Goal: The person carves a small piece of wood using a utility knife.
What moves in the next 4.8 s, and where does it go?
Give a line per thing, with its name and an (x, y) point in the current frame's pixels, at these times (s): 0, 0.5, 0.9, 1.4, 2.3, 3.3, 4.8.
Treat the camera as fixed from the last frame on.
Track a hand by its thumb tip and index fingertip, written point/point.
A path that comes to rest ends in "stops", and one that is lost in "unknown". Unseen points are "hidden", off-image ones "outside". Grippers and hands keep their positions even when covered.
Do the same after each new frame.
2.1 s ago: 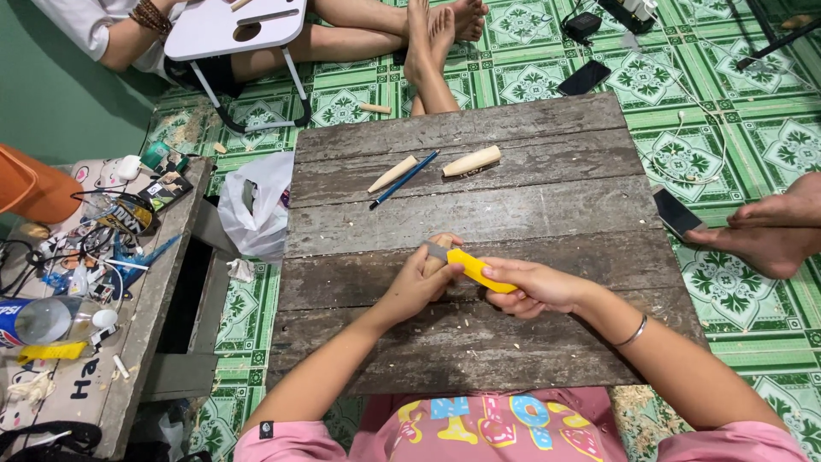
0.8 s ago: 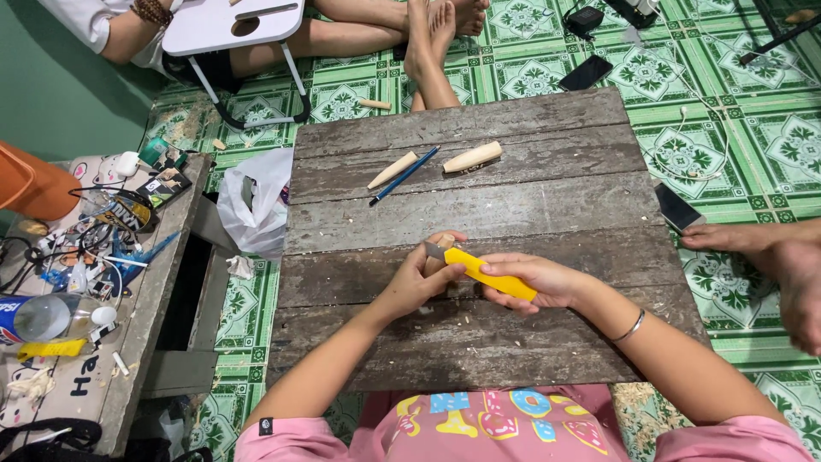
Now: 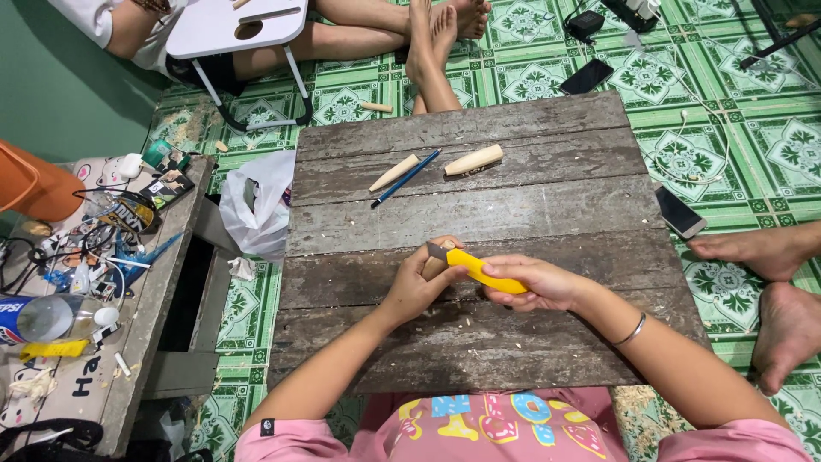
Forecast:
right hand: (487, 268)/(466, 271) (480, 271)/(471, 287) (482, 271)/(469, 288) (483, 271)/(470, 286) (485, 268)/(468, 276) (489, 276)/(474, 288) (489, 278)/(468, 286)

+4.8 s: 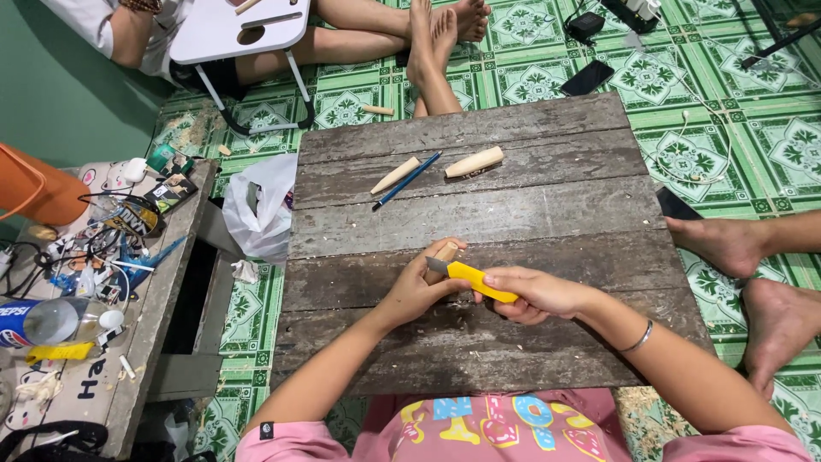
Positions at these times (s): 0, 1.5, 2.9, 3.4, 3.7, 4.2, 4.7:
left hand: (472, 286)/(466, 250) (474, 285)/(464, 241) (473, 286)/(467, 242) (462, 276)/(458, 240) (469, 278)/(460, 236) (469, 278)/(456, 265) (470, 279)/(455, 252)

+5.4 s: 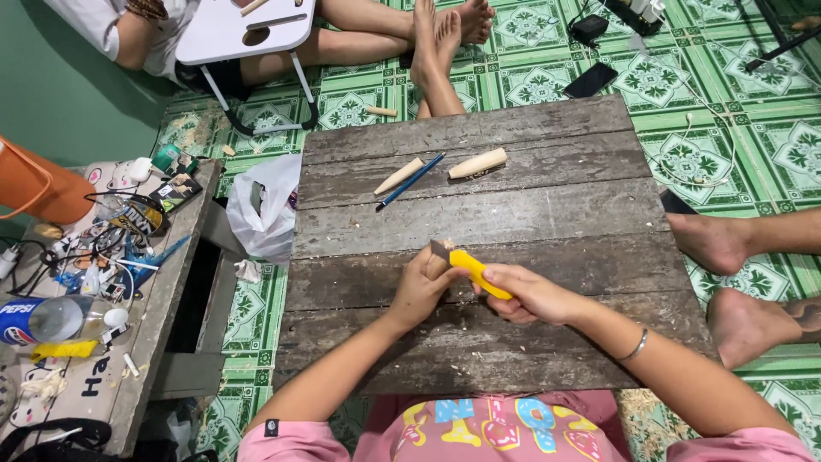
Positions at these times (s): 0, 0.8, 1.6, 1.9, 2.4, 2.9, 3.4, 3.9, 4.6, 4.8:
left hand: (466, 271)/(455, 253) (469, 272)/(451, 242) (462, 269)/(444, 243) (461, 273)/(443, 242) (469, 276)/(454, 247) (466, 271)/(453, 256) (470, 278)/(448, 268) (463, 262)/(446, 268) (467, 274)/(464, 235) (467, 277)/(461, 242)
right hand: (489, 275)/(466, 279) (484, 274)/(464, 285) (489, 262)/(474, 275) (490, 266)/(479, 282) (490, 268)/(478, 281) (490, 268)/(476, 281) (490, 272)/(482, 285) (487, 264)/(471, 268) (489, 270)/(479, 278) (490, 270)/(479, 276)

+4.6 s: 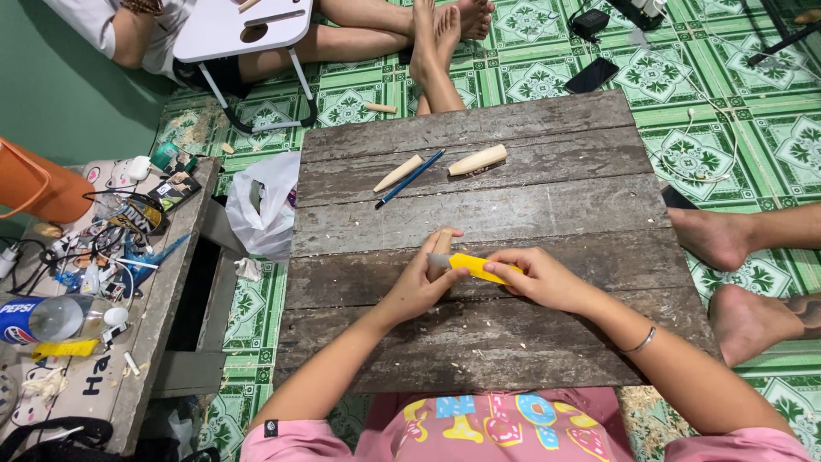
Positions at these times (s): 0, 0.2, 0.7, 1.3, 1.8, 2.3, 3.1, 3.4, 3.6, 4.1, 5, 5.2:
left hand: (468, 271)/(464, 232) (468, 274)/(462, 239) (459, 254)/(457, 237) (468, 276)/(464, 236) (461, 263)/(460, 241) (469, 275)/(450, 269) (472, 278)/(460, 256) (466, 272)/(455, 263) (476, 275)/(466, 255) (470, 269)/(456, 263) stops

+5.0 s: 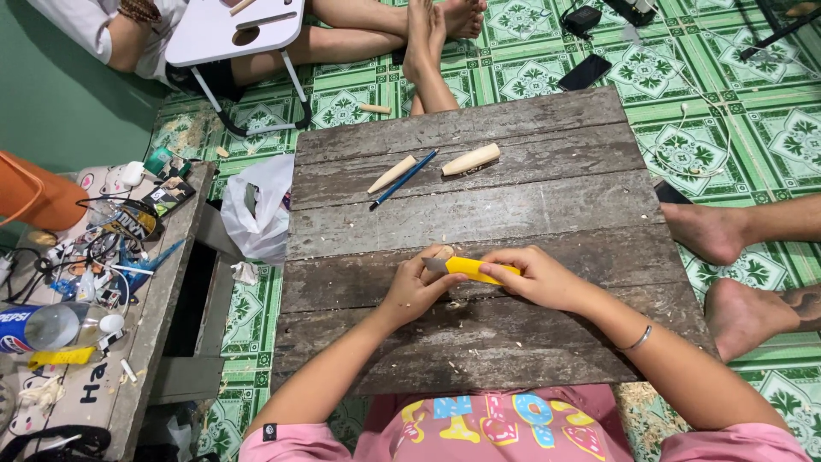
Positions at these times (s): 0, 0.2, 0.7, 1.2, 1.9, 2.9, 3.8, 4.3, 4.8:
left hand: (467, 275)/(457, 260) (466, 275)/(456, 261) (468, 275)/(458, 256) (469, 274)/(459, 254) (462, 268)/(447, 252) (468, 267)/(451, 262) (469, 271)/(449, 263) (466, 270)/(460, 249) (474, 279)/(473, 248)
right hand: (485, 268)/(474, 274) (486, 268)/(475, 274) (485, 270)/(481, 286) (483, 272)/(475, 282) (480, 272)/(468, 262) (481, 272)/(465, 265) (482, 271)/(473, 278) (480, 272)/(463, 266) (489, 282)/(491, 295)

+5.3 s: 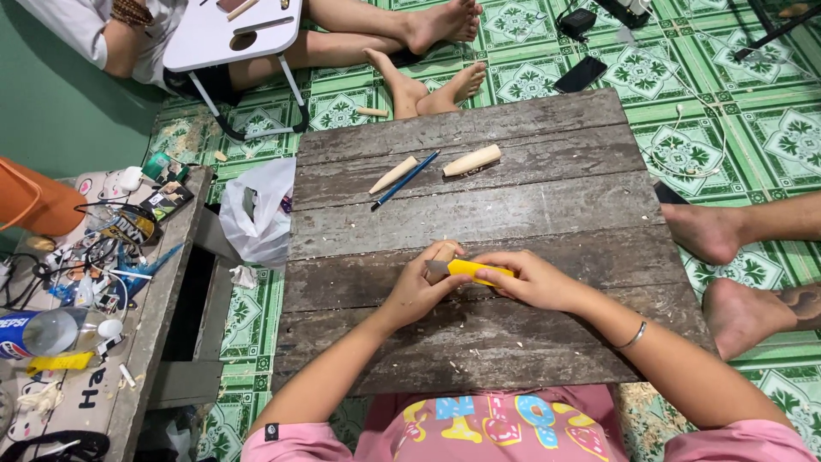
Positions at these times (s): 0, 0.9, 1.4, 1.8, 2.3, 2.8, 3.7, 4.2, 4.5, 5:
left hand: (470, 278)/(462, 255) (470, 274)/(463, 251) (466, 266)/(451, 267) (471, 273)/(454, 270) (476, 282)/(455, 269) (474, 284)/(454, 275) (464, 271)/(445, 274) (473, 287)/(445, 283) stops
right hand: (481, 274)/(464, 269) (482, 271)/(460, 263) (483, 268)/(463, 260) (486, 271)/(464, 264) (483, 277)/(462, 274) (484, 280)/(474, 291) (479, 267)/(461, 266) (482, 281)/(475, 285) (481, 280)/(480, 289) (479, 282)/(493, 296)

